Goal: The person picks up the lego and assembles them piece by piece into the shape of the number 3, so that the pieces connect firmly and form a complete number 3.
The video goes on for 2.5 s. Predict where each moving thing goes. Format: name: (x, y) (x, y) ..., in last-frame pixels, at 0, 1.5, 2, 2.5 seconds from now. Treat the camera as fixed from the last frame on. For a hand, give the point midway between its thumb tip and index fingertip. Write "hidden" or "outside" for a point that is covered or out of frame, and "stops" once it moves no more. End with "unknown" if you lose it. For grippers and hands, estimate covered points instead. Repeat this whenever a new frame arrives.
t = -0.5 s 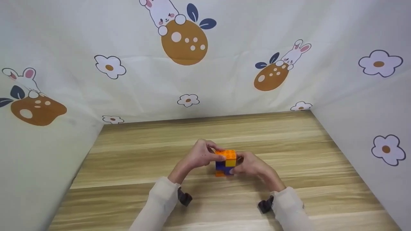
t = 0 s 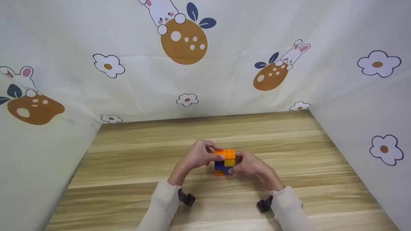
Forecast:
orange, yellow and blue lego assembly: (225, 162) (223, 139) (221, 138) (219, 143)
left hand: (222, 156) (210, 145) (210, 146) (209, 152)
right hand: (227, 169) (227, 138) (224, 137) (222, 142)

